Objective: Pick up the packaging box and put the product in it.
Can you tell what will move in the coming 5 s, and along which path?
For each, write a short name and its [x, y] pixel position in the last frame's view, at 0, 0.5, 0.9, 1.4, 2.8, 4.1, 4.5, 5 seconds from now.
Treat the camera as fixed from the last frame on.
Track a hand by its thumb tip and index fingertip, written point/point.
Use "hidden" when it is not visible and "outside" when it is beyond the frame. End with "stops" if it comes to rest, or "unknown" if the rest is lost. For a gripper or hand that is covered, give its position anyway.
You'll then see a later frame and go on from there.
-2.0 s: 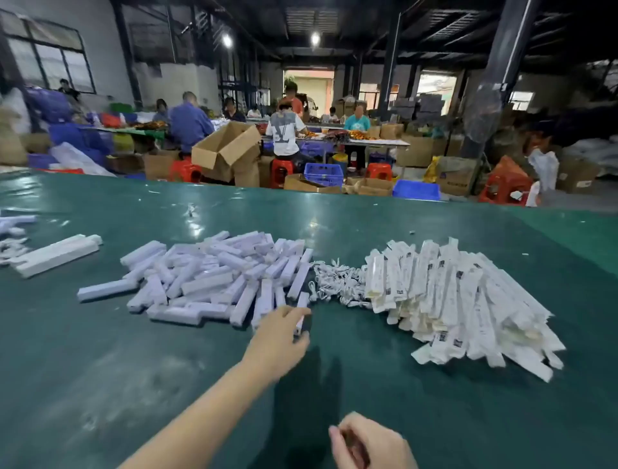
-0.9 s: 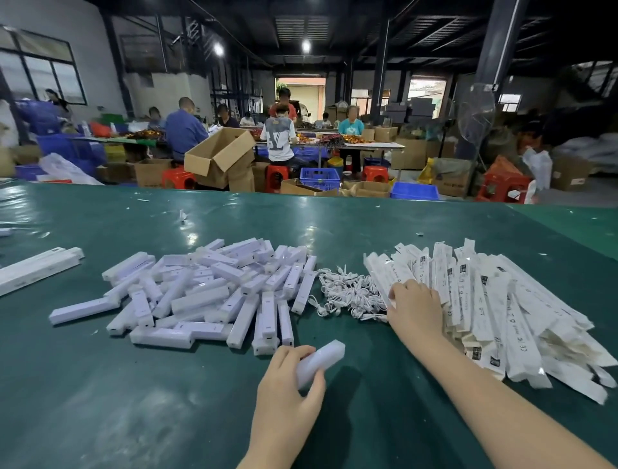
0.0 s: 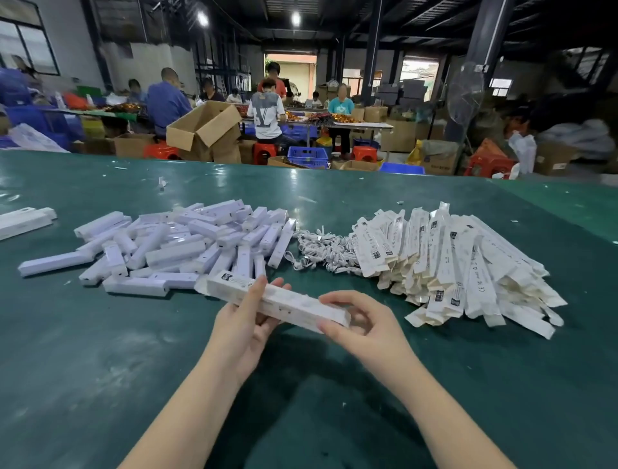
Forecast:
white rectangular light bar: [289, 307] [297, 305] [304, 304] [304, 304] [304, 304] [289, 310] [365, 248] [396, 265]
long white printed packaging box: [274, 302] [281, 293] [264, 304] [264, 300] [266, 304] [249, 259] [292, 272] [309, 297]
left hand: [263, 277]/[271, 282] [273, 272]/[284, 273] [276, 274]/[277, 284] [265, 269]/[283, 289] [266, 271]/[285, 291] [239, 259]/[261, 268] [284, 294]/[281, 277] [312, 314]/[303, 307]
right hand: [318, 326]/[320, 305] [320, 317]/[318, 315] [306, 328]/[309, 315] [299, 343]/[307, 343] [299, 332]/[308, 324] [298, 314]/[296, 280] [379, 265]/[377, 266] [423, 263]/[410, 265]

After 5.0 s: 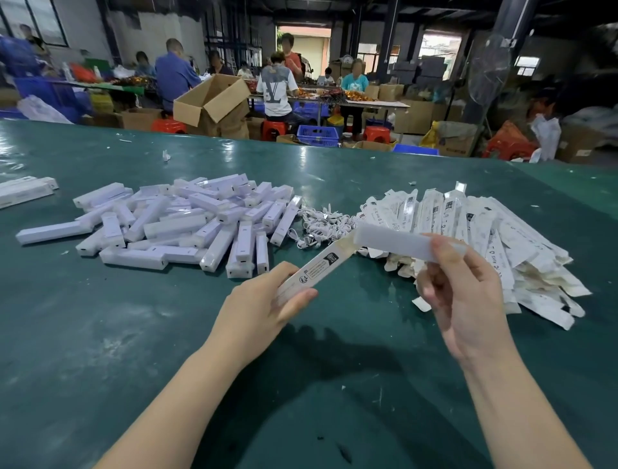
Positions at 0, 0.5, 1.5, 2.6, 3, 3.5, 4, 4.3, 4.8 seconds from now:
white rectangular light bar: [408, 243] [405, 262] [390, 265] hidden hidden hidden hidden hidden hidden
long white printed packaging box: [309, 274] [312, 284] [330, 293] [303, 248] [318, 268] [326, 277] [328, 285] [329, 284] [328, 292]
small coiled white cable: hidden hidden hidden hidden [374, 244] [376, 257] [374, 256] hidden hidden
left hand: [312, 293]/[304, 285] [316, 299]/[307, 287] [330, 314]/[322, 311] [293, 281]/[295, 270] [301, 295]/[310, 275] [303, 303]/[319, 283] [303, 309]/[321, 289] [304, 307]/[320, 286] [309, 310]/[325, 279]
right hand: [439, 241]/[423, 243] [425, 247]/[417, 254] [368, 265]/[381, 252] [380, 233]/[369, 226] [377, 248]/[362, 239] [379, 260]/[358, 248] [374, 257]/[379, 253] [374, 262]/[367, 265] [369, 269]/[365, 271]

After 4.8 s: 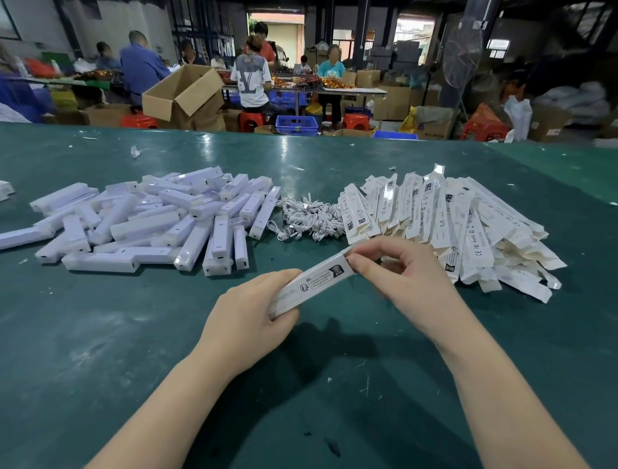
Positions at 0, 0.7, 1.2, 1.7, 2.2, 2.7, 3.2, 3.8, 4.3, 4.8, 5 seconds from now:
long white printed packaging box: [309, 285] [306, 283] [310, 280] [309, 281] [316, 278] [308, 274] [318, 274] [315, 280] stops
left hand: [291, 305]/[305, 272] [313, 310]/[313, 294] [307, 292]/[312, 280] [299, 286]/[309, 285] [306, 289]/[308, 277] [306, 288]/[306, 266] [311, 287]/[306, 266] [312, 289]/[310, 266] [313, 291]/[312, 261] stops
right hand: [350, 258]/[345, 261] [340, 258]/[336, 263] [340, 255]/[337, 258] [338, 258]/[332, 263] [349, 250]/[346, 243] [343, 254]/[333, 245] [351, 252]/[348, 232] [347, 256]/[333, 233] [361, 235]/[335, 226] [353, 249]/[335, 221] [353, 252]/[336, 221]

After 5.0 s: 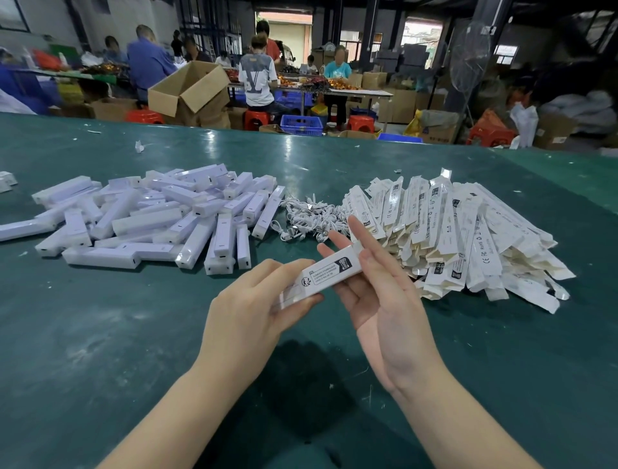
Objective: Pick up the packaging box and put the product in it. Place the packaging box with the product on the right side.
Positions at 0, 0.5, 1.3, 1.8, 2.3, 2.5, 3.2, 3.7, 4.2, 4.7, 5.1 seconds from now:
long white printed packaging box: [317, 277] [322, 281] [325, 284] [321, 274] [321, 273] [315, 272] [315, 263] [315, 267] [414, 266] [569, 356] [560, 355]
left hand: [318, 291]/[317, 262] [318, 287]/[314, 263] [322, 292]/[316, 273] [321, 284]/[314, 260] [324, 287]/[312, 259] [325, 290]/[316, 260] [320, 286]/[328, 265] [322, 286]/[330, 276] [321, 299]/[328, 291] [300, 294]/[312, 295] [255, 257]/[247, 229]
right hand: [360, 252]/[343, 220] [365, 249]/[341, 235] [368, 250]/[349, 234] [365, 250]/[345, 225] [341, 261]/[341, 221] [335, 263]/[336, 215] [335, 264]/[346, 212] [329, 264]/[340, 221] [440, 209]/[463, 190] [526, 352]/[482, 329] [386, 273]/[372, 246]

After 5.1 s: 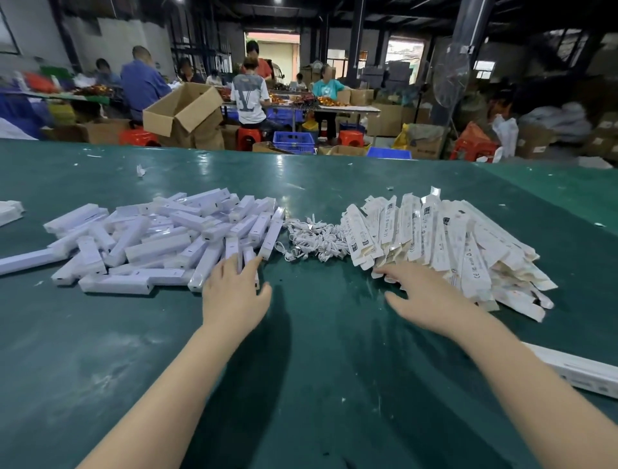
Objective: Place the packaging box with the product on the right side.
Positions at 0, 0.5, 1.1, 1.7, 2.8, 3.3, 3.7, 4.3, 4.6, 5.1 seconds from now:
long white printed packaging box: [358, 234] [346, 224] [286, 274] [270, 287] [264, 292] [268, 296] [277, 297] [270, 284] [140, 285] [213, 257]
white rectangular light bar: [232, 252] [232, 252] [232, 252] [232, 252] [232, 252] [232, 252] [232, 252] [232, 252] [232, 252] [295, 248]
left hand: [265, 280]/[256, 253] [253, 282]/[252, 274] [322, 262]/[313, 258] [271, 252]/[279, 262] [275, 261]/[277, 273] [281, 260]/[282, 277] [289, 262]/[292, 279] [287, 256]/[280, 268] [167, 262]/[175, 277] [223, 241]/[224, 255]
right hand: [387, 292]/[373, 266] [363, 248]/[356, 243] [326, 290]/[310, 290] [308, 319]/[305, 279] [293, 322]/[311, 317] [297, 321]/[308, 304] [292, 321]/[303, 301] [272, 381]/[309, 261] [235, 300]/[224, 264] [302, 261]/[319, 231]

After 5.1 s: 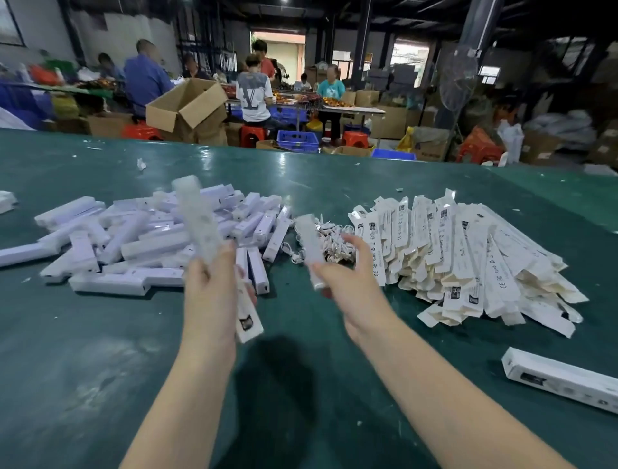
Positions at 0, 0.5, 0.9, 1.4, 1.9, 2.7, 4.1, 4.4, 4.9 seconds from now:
long white printed packaging box: [218, 259] [334, 298] [324, 291] [332, 295] [330, 294] [335, 288] [289, 253] [288, 254] [298, 293]
white rectangular light bar: [311, 251] [477, 262] [476, 276] [499, 281] [493, 288] hidden hidden hidden hidden
small coiled white cable: hidden hidden hidden hidden hidden hidden [323, 284] [331, 282] [340, 308]
left hand: [228, 241]/[229, 256] [334, 315]/[327, 296] [315, 315]/[313, 288] [352, 305]/[323, 287] [347, 298]/[315, 293] [345, 294]/[316, 296] [294, 262]/[271, 297] [294, 256]/[270, 300] [341, 297]/[332, 299]
right hand: [314, 265]/[334, 232] [421, 253]/[484, 238] [416, 263]/[473, 240] [413, 267]/[476, 239] [405, 273]/[461, 237] [405, 263]/[386, 266] [323, 282]/[323, 281] [318, 285]/[330, 294] [327, 334]/[342, 272]

